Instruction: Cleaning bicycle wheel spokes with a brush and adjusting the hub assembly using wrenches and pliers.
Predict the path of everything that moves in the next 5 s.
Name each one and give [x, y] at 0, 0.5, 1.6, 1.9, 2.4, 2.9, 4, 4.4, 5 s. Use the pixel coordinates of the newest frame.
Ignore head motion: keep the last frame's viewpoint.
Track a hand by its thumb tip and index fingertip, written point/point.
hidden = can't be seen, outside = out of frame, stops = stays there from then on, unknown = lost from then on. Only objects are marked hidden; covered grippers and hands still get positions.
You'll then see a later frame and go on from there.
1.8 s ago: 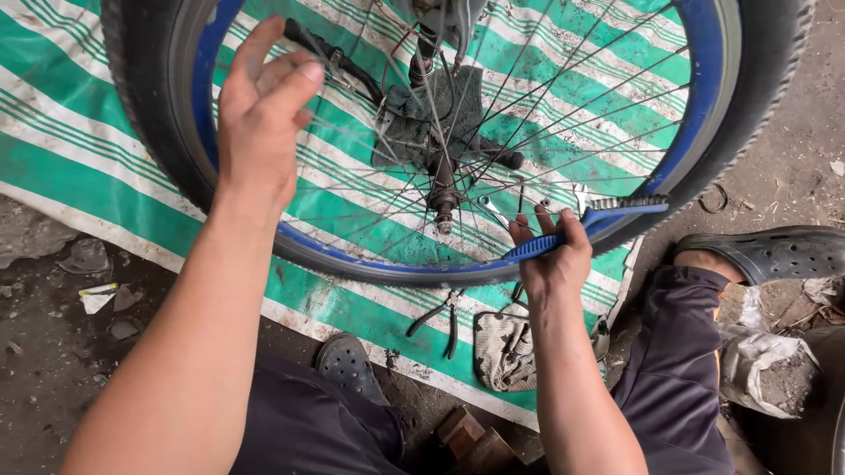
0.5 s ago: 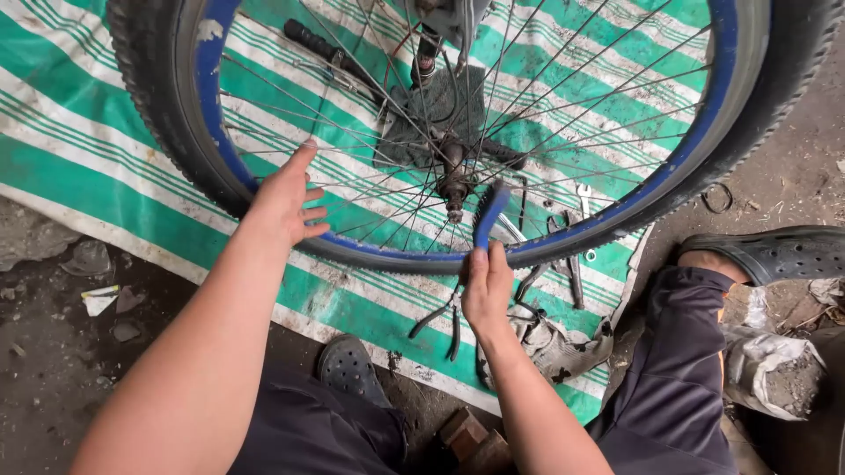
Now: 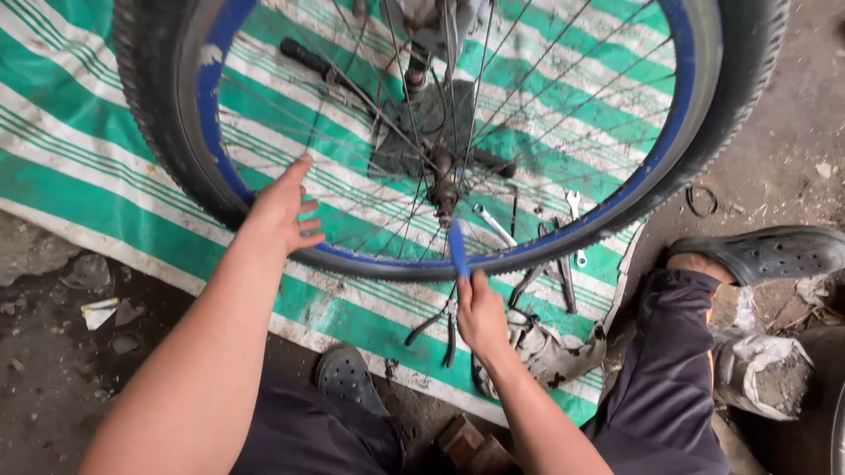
blue cleaning brush: [458, 253] [468, 247] [458, 256] [455, 260] [452, 251] [478, 244] [466, 209] [488, 222] [498, 206]
right hand: [464, 276]/[466, 293] [462, 267]/[462, 286] [466, 275]/[462, 295] [463, 279]/[459, 300] [457, 275]/[447, 294] [464, 265]/[455, 279] [476, 230]/[489, 245] [489, 238]/[500, 252] [503, 226]/[519, 240]

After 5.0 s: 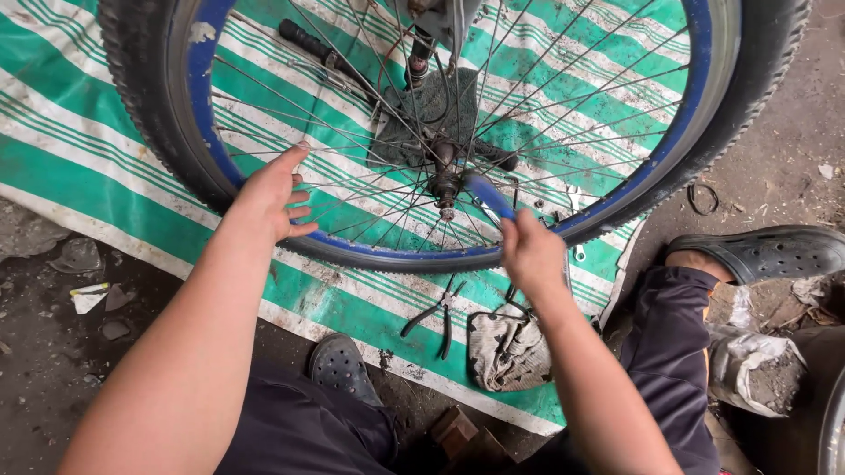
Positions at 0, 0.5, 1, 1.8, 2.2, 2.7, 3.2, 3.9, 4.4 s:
bicycle wheel with blue rim: [446, 132] [447, 130] [448, 132] [450, 129] [448, 132] [442, 134] [436, 162] [414, 224] [416, 195]
blue cleaning brush: [496, 202] [514, 188] [476, 220] [500, 198] [480, 224] [449, 297] [474, 300] [613, 291] [558, 275]
left hand: [307, 141]/[300, 178] [308, 144]/[302, 182] [312, 143]/[300, 179] [313, 141]/[303, 178] [310, 142]/[301, 178] [343, 179]/[305, 192] [354, 205]/[336, 193] [431, 207]/[419, 195] unknown
right hand: [502, 222]/[517, 236] [519, 206]/[545, 217] [490, 239]/[501, 259] [494, 227]/[502, 246] [473, 243]/[470, 261] [458, 325]/[468, 324] [488, 340]/[494, 331] [677, 327]/[677, 317] [609, 315]/[601, 295]

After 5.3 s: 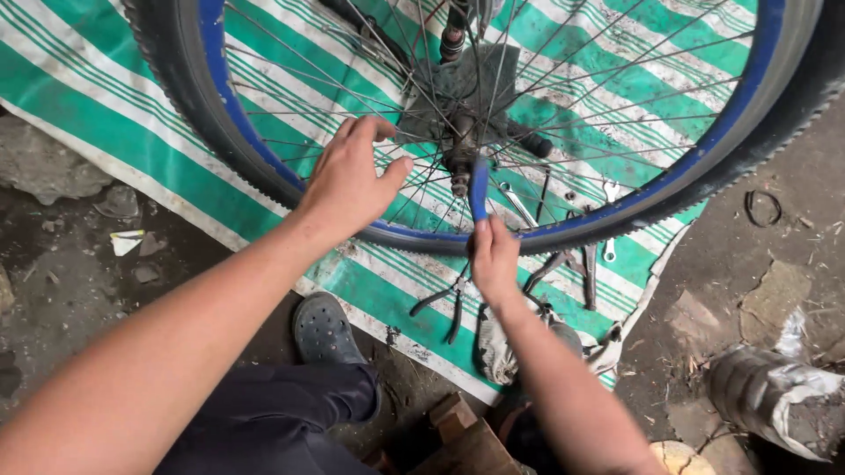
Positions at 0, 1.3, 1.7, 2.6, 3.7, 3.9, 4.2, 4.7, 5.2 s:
bicycle wheel with blue rim: [465, 119] [479, 83] [485, 69] [473, 118] [462, 126] [462, 124] [463, 123] [465, 128] [458, 129]
blue cleaning brush: [479, 205] [501, 197] [556, 232] [479, 215] [473, 240] [435, 247] [451, 284] [499, 299] [494, 294]
left hand: [403, 167]/[390, 136] [407, 172]/[391, 158] [405, 167]/[393, 157] [403, 165]/[404, 119] [417, 168]/[434, 156] [413, 167]/[437, 152] [418, 169]/[437, 159] [420, 168]/[425, 159] [399, 169]/[409, 158]
right hand: [484, 223]/[476, 245] [504, 223]/[506, 245] [572, 270]/[587, 280] [482, 237]/[463, 256] [475, 257]/[462, 276] [450, 268]/[454, 287] [464, 302]/[480, 309] [557, 281]/[559, 282] [506, 318]/[518, 297]

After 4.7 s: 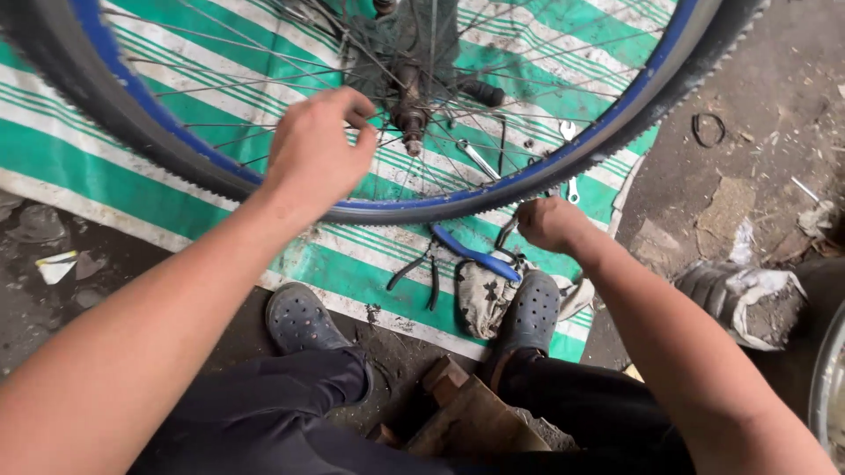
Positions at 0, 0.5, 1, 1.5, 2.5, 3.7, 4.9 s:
bicycle wheel with blue rim: [407, 82] [403, 80] [400, 77] [412, 74] [414, 78] [414, 65] [414, 65]
blue cleaning brush: [473, 253] [467, 250] [606, 223] [608, 193] [614, 201] stops
large silver combination wrench: [479, 160] [479, 160] [479, 160] [479, 160] [479, 160] [427, 261] [362, 235]
left hand: [364, 129]/[369, 119] [343, 134]/[351, 121] [348, 133]/[361, 118] [337, 97]/[346, 76] [323, 95]/[319, 51] [419, 251]/[391, 255] [339, 235]/[330, 232]
right hand: [525, 225]/[527, 226] [482, 270]/[491, 249] [598, 247]/[609, 252] [608, 217]/[614, 211] [541, 227]/[546, 222] [411, 271]/[409, 273] [518, 211]/[562, 217]

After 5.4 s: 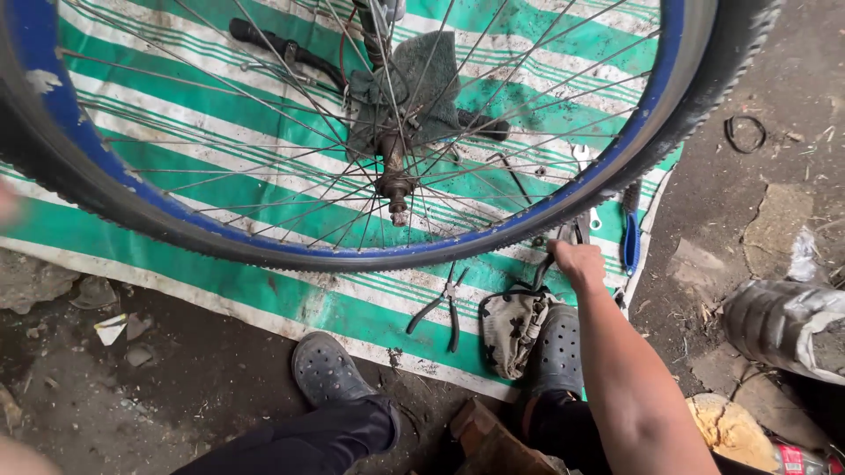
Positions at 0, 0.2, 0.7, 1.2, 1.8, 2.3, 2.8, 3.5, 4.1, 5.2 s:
bicycle wheel with blue rim: [391, 139] [391, 139] [403, 160] [485, 225] [480, 258] [504, 263] [484, 264] [469, 271] [462, 260] [484, 254]
dark locking pliers: [565, 245] [615, 241] outside outside [575, 366] [585, 360] [578, 326] [583, 328] [575, 339] [563, 327]
left hand: [79, 230]/[81, 259] [45, 84]/[69, 90] [235, 195]/[159, 98] [602, 365]/[423, 207] outside/[455, 305] outside/[545, 273] outside/[519, 270] outside/[539, 286] outside/[497, 258] outside/[543, 278]
right hand: [554, 245]/[565, 262] [600, 240]/[592, 250] outside/[815, 200] [695, 458]/[610, 375] [567, 296]/[545, 309] [569, 314]/[546, 325] [570, 319]/[546, 300] [569, 325]/[544, 308] [555, 332]/[539, 322] [549, 334]/[518, 289]

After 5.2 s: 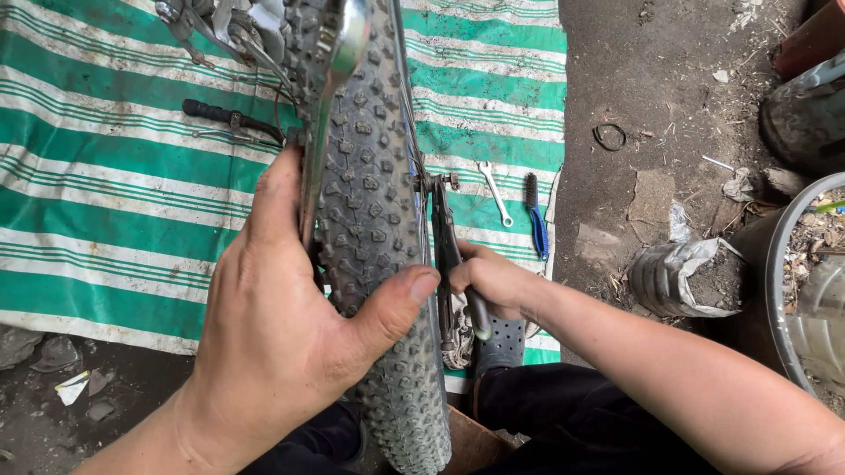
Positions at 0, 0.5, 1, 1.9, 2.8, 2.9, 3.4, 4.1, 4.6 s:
bicycle wheel with blue rim: [376, 211] [375, 215] [393, 217] [402, 234] [532, 173] [528, 181] [516, 182] [513, 188] [509, 198]
large silver combination wrench: [323, 125] [341, 116] [369, 138] [394, 160] [369, 227] [367, 228] [371, 224] [347, 217] [368, 238]
dark locking pliers: [452, 261] [489, 251] [486, 247] hidden [519, 224] [520, 230] stops
left hand: [430, 276]/[332, 142] [443, 279]/[332, 136] [456, 293]/[333, 142] [467, 312]/[349, 158] [363, 250]/[366, 226] [361, 251]/[365, 227] [367, 237]/[370, 224] [360, 210]/[373, 223] [380, 225]/[397, 215]
right hand: [460, 286]/[434, 260] [498, 278]/[472, 226] [492, 257]/[466, 233] [485, 263]/[459, 233] [508, 246]/[506, 234] [506, 251]/[503, 237] [505, 253]/[502, 235] [506, 250]/[500, 236] [507, 254]/[504, 242]

